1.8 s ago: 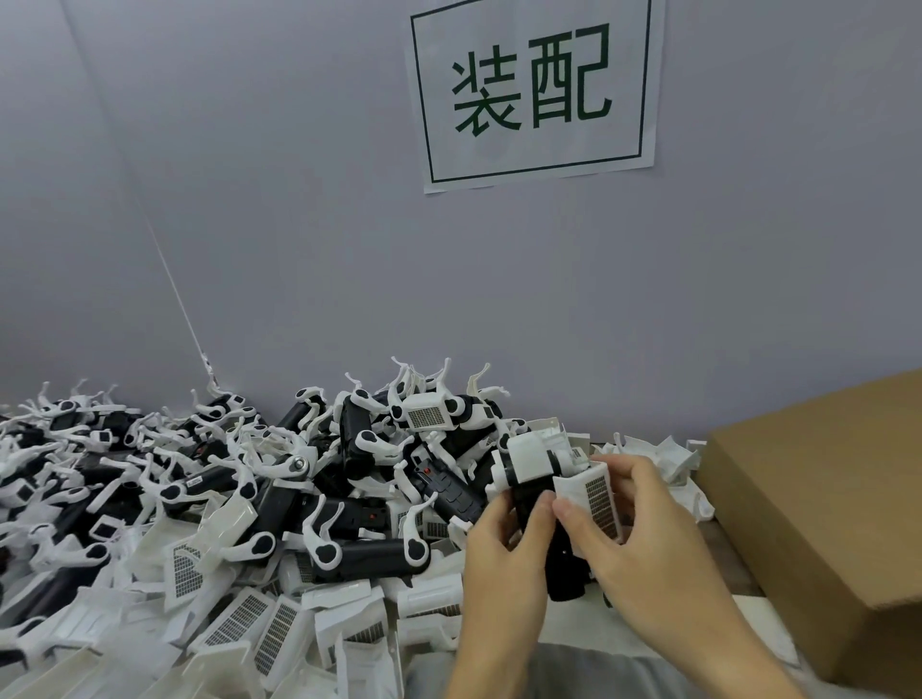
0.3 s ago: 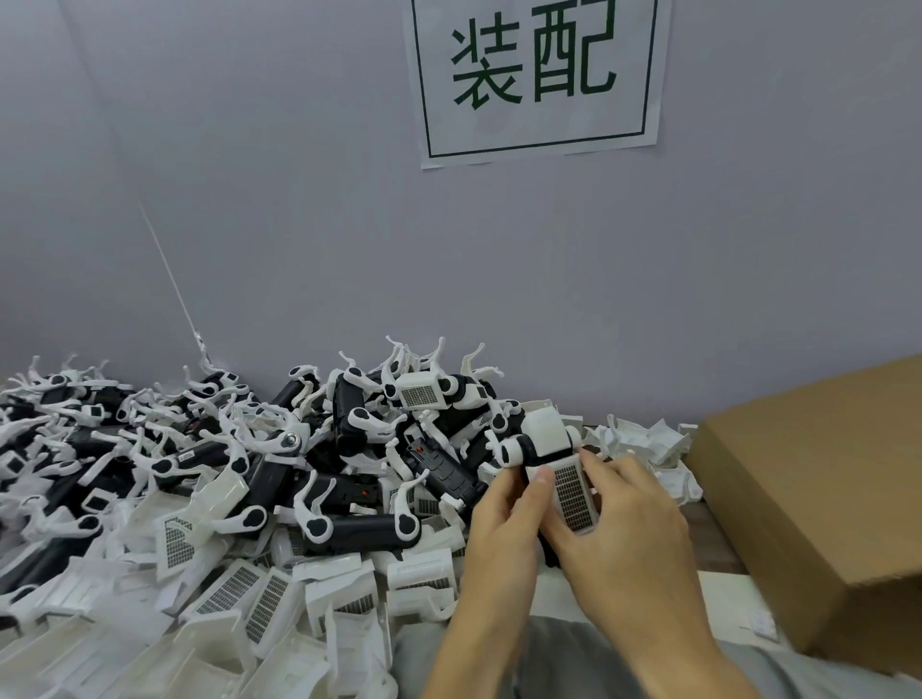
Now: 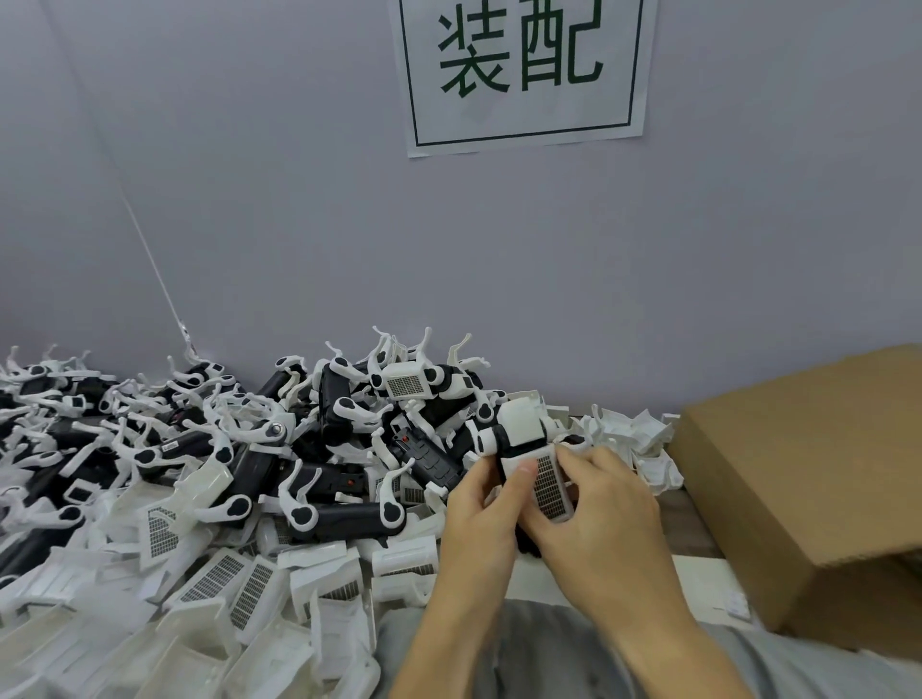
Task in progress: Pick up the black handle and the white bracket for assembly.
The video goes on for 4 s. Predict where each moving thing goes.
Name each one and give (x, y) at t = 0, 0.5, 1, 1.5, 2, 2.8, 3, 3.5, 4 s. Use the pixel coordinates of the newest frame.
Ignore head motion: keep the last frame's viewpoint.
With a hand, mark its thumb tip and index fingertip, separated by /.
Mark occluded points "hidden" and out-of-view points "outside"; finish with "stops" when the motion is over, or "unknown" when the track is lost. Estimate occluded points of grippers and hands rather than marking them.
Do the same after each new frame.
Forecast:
black toy body with white legs: (530, 473) (522, 475) (531, 477) (521, 475) (539, 482) (539, 465) (532, 460) (520, 434) (606, 435)
white grille cover bracket: (542, 486) (526, 481) (534, 482) (519, 476) (539, 488) (537, 460) (531, 454) (519, 425) (615, 410)
left hand: (530, 463)/(544, 447) (511, 452)/(530, 449) (505, 451)/(535, 448) (492, 439)/(539, 447) (516, 445)/(555, 466) (534, 463)/(553, 449) (520, 467)/(540, 449) (493, 423)/(524, 424) (503, 421)/(500, 397)
right hand: (510, 479)/(528, 478) (527, 477)/(507, 462) (538, 468)/(523, 452) (526, 452)/(509, 455) (539, 447)/(522, 463) (548, 448)/(524, 452) (542, 467)/(526, 445) (506, 476)/(530, 421) (656, 424)/(624, 451)

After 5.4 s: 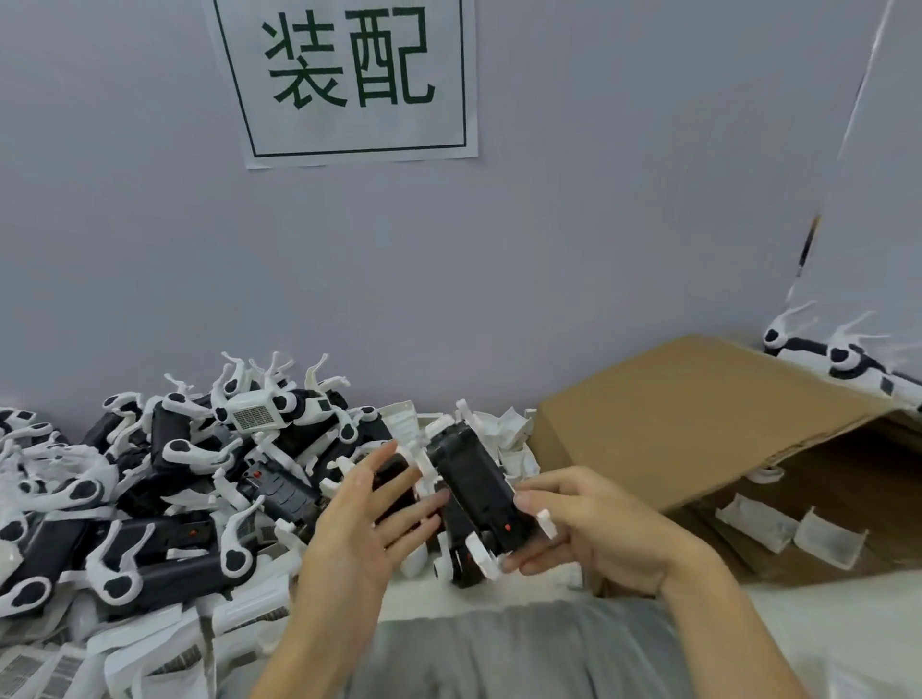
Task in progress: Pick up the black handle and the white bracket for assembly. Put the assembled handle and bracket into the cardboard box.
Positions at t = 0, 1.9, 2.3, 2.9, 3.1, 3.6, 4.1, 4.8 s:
black toy body with white legs: (480, 487) (916, 398) hidden hidden hidden hidden hidden hidden
black toy body with white legs: (461, 548) (469, 524) (462, 526) (455, 491) (453, 477) (457, 455) (361, 476) (370, 474)
left hand: (377, 467)/(400, 446) (471, 573)/(503, 522) (444, 557)/(474, 552) (393, 507)/(416, 505) (390, 494)/(417, 485) (398, 469)/(421, 466) (344, 457)/(370, 456) (363, 456)/(386, 455)
right hand: (511, 501)/(488, 521) outside/(898, 392) (786, 296)/(750, 281) (511, 504)/(495, 493) (474, 477)/(425, 496) (420, 474)/(437, 467) (332, 540)/(381, 452) (348, 537)/(384, 479)

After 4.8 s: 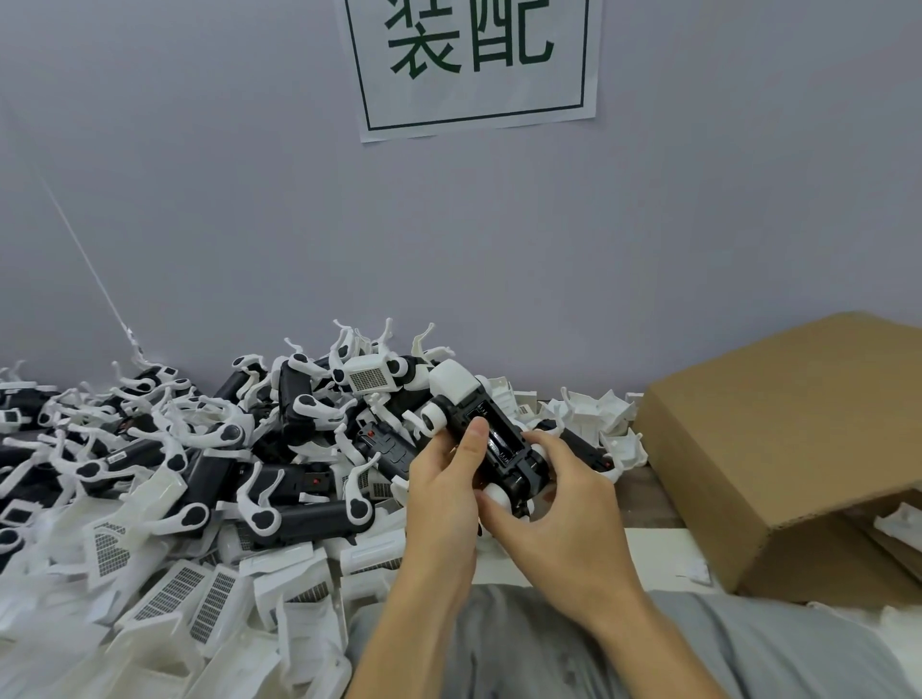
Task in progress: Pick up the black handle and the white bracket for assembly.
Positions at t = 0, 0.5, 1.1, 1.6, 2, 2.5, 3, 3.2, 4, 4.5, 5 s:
black toy body with white legs: (490, 438) (492, 439) (495, 439) (493, 438) (499, 438) (511, 437) (564, 445) (566, 443) (463, 444) (464, 424) (475, 431)
left hand: (483, 420)/(506, 420) (490, 424)/(502, 420) (486, 426)/(502, 425) (484, 425)/(501, 419) (491, 427)/(504, 418) (512, 434)/(522, 408) (564, 473)/(587, 446) (563, 475)/(589, 448) (450, 398)/(491, 410) (437, 406)/(494, 404) (446, 419)/(481, 419)
right hand: (471, 497)/(502, 444) (475, 499)/(502, 447) (475, 493)/(502, 439) (473, 494)/(495, 444) (481, 495)/(499, 441) (512, 463)/(512, 392) (525, 422)/(553, 436) (524, 422)/(550, 436) (560, 393)/(527, 412) (497, 447)/(480, 425) (492, 469)/(483, 476)

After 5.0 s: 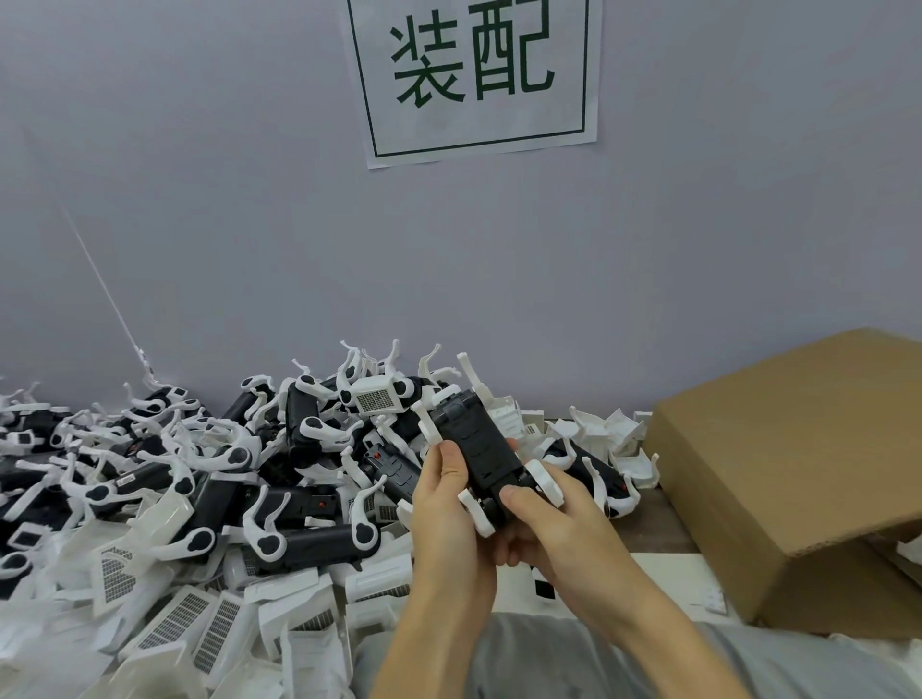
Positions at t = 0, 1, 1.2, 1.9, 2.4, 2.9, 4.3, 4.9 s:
black toy body with white legs: (481, 454) (491, 455) (490, 455) (451, 455) (396, 453) (452, 454) (552, 515) (530, 457)
white grille cover bracket: hidden hidden hidden hidden (491, 524) hidden (558, 514) (549, 468)
left hand: (451, 442)/(487, 442) (453, 436)/(476, 431) (458, 439)/(491, 442) (418, 436)/(465, 442) (374, 449)/(400, 415) (435, 446)/(444, 424) (539, 451)/(583, 479) (566, 498)/(555, 445)
right hand: (498, 494)/(490, 500) (505, 502)/(491, 497) (512, 509)/(488, 499) (473, 530)/(463, 486) (513, 534)/(490, 515) (467, 565)/(462, 520) (520, 482)/(530, 421) (526, 462)/(536, 474)

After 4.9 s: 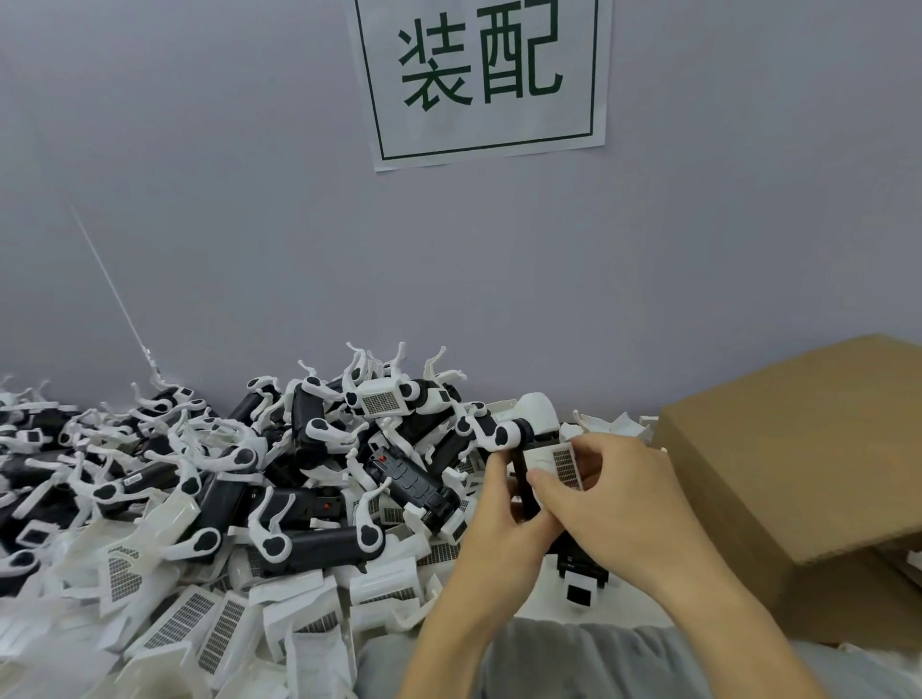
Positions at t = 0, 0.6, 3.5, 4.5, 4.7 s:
black toy body with white legs: (536, 461) (530, 463) (566, 437) (535, 479) (536, 519)
white grille cover bracket: (555, 473) (542, 477) (563, 426) hidden hidden
left hand: (572, 502)/(561, 450) (564, 506)/(552, 445) (445, 435)/(469, 454) (463, 431)/(485, 447) (481, 431)/(504, 459)
right hand: (532, 467)/(542, 478) (519, 466)/(532, 487) (587, 435)/(586, 428) (572, 456)/(543, 462) (554, 539)/(530, 510)

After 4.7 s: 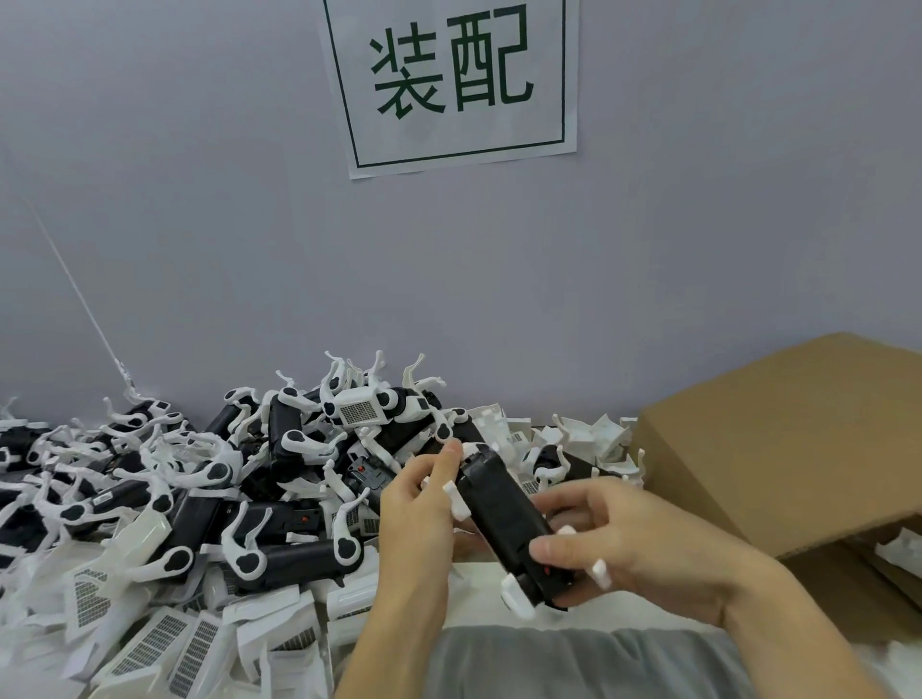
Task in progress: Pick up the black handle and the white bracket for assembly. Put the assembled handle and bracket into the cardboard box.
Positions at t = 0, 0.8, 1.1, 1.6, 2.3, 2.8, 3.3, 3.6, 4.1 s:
black toy body with white legs: (511, 526) (730, 380) outside hidden hidden hidden hidden hidden hidden
black toy body with white legs: (563, 551) (563, 551) (564, 539) (555, 545) (537, 511) (528, 476) (489, 482) (487, 476) (504, 474)
left hand: (457, 439)/(480, 467) (559, 540)/(558, 504) (560, 542)/(554, 501) (514, 538)/(520, 539) (488, 494)/(513, 508) (454, 457)/(493, 473) (488, 465)/(517, 476) (485, 457)/(510, 469) (517, 481)/(524, 476)
right hand: (528, 546)/(507, 517) (731, 395)/(713, 383) outside (605, 472)/(578, 454) (618, 540)/(556, 495) (502, 524)/(515, 489) (473, 541)/(494, 465) (467, 534)/(500, 493) (521, 512)/(521, 442)

